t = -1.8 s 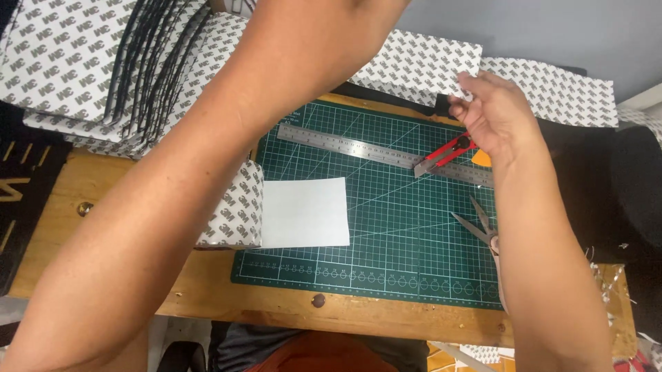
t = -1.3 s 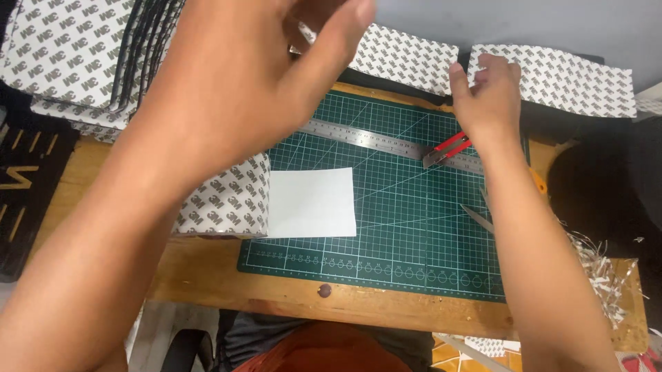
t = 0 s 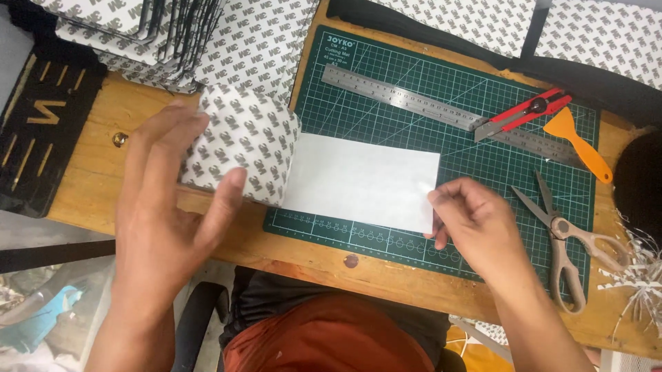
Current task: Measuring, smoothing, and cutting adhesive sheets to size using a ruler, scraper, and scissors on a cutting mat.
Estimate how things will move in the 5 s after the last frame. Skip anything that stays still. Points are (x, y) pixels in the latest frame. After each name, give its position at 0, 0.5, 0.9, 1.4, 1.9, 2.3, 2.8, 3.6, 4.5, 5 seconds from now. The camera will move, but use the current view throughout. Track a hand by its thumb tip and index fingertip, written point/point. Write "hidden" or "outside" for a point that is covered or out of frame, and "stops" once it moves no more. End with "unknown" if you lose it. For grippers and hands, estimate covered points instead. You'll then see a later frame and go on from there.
wide roll of 3M adhesive tape: (240, 147) (219, 143) (216, 141) (219, 139) (218, 141) (216, 140) (219, 139) (228, 139) (230, 137) (223, 136)
left hand: (240, 174)/(202, 123) (213, 174)/(170, 132) (249, 185)/(160, 136) (240, 194)/(169, 141) (216, 181)/(160, 137) (213, 181)/(163, 137) (213, 181)/(166, 138) (199, 177)/(173, 133) (230, 183)/(174, 138) (238, 185)/(172, 135)
right hand: (431, 199)/(429, 209) (457, 210)/(454, 222) (480, 216)/(474, 233) (512, 226)/(508, 235) (533, 230)/(529, 237) (538, 231)/(535, 238) (531, 230)/(527, 237) (532, 233)/(533, 241) (530, 234)/(536, 242) (530, 236)/(538, 241)

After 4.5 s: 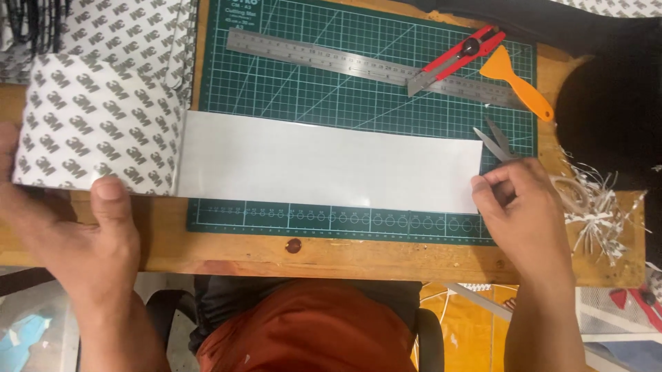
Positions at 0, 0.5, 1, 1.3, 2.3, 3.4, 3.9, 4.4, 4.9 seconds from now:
wide roll of 3M adhesive tape: (101, 125) (96, 125) (104, 127) (109, 127) (111, 129) (114, 127) (116, 127) (112, 127) (99, 121)
left hand: (109, 181)/(13, 136) (114, 182)/(2, 132) (114, 182)/(50, 161) (100, 178)/(81, 184) (97, 181)/(71, 173) (107, 181)/(81, 161) (111, 184)/(70, 154) (120, 186)/(68, 180) (117, 191)/outside
right hand: (478, 183)/(485, 190) (479, 186)/(488, 189) (480, 183)/(488, 189) (484, 184)/(491, 189) (490, 188)/(494, 194) (508, 188)/(509, 189) (492, 196)/(499, 190) (494, 195)/(499, 191) (511, 186)/(519, 181)

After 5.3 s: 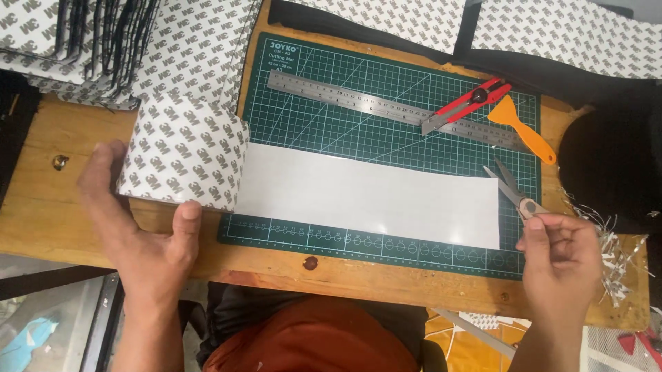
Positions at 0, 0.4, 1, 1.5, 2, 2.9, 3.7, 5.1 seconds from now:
3M-printed adhesive sheet piece: (567, 35) (567, 35) (573, 31) (557, 10) (583, 64) (379, 252) (436, 209) (434, 192)
left hand: (188, 206)/(106, 147) (193, 209)/(119, 148) (158, 212)/(114, 149) (140, 212)/(112, 154) (277, 276)/(318, 230) (282, 200)/(296, 206) (349, 185)/(349, 149) (311, 183)/(300, 158)
right hand: (534, 220)/(542, 219) (543, 214)/(550, 213) (560, 72)/(583, 33) (613, 16)/(614, 4) outside (498, 174)/(472, 138) (556, 209)/(554, 186) (543, 211)/(546, 205)

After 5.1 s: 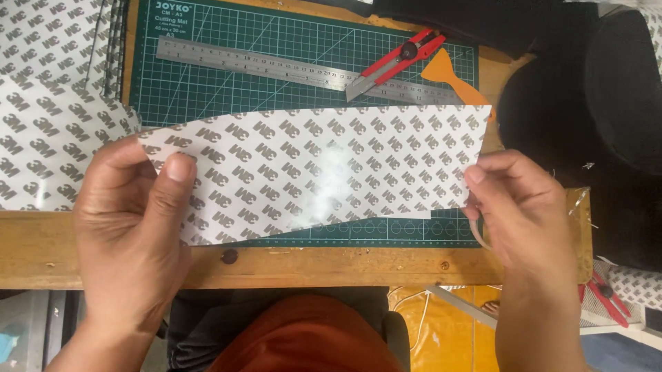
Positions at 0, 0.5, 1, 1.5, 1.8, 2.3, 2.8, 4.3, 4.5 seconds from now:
left hand: (183, 170)/(166, 141) (204, 175)/(183, 156) (214, 174)/(189, 158) (210, 186)/(187, 148) (218, 186)/(184, 157) (226, 183)/(193, 151) (226, 181)/(203, 151) (229, 178)/(210, 152) (230, 177)/(211, 151)
right hand: (469, 175)/(472, 169) (463, 186)/(464, 174) (446, 192)/(444, 196) (435, 193)/(437, 207) (432, 192)/(439, 213) (428, 193)/(433, 213) (426, 195)/(430, 213) (426, 199)/(429, 208) (426, 200)/(428, 208)

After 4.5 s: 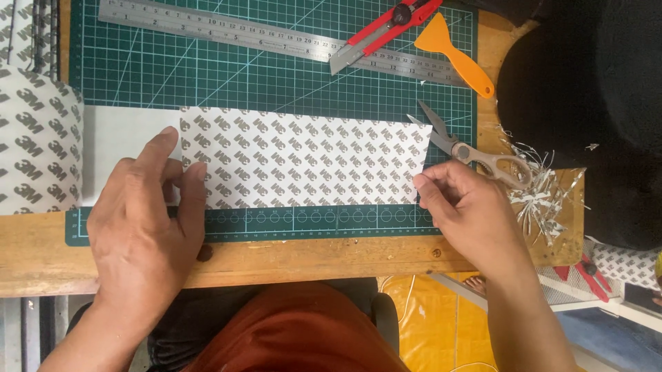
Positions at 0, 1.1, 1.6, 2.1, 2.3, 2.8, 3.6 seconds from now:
3M-printed adhesive sheet piece: (305, 159) (306, 159) (306, 158) (312, 157) (316, 159) (320, 160) (325, 160)
left hand: (195, 164)/(168, 135) (197, 163)/(171, 132) (200, 162)/(172, 133) (205, 162)/(174, 133) (204, 164)/(175, 133) (204, 162)/(179, 128) (203, 159)/(181, 125)
right hand: (417, 184)/(419, 192) (414, 184)/(420, 188) (412, 185)/(421, 188) (416, 185)/(423, 186) (417, 183)/(426, 185) (418, 184)/(431, 182) (419, 184)/(431, 182)

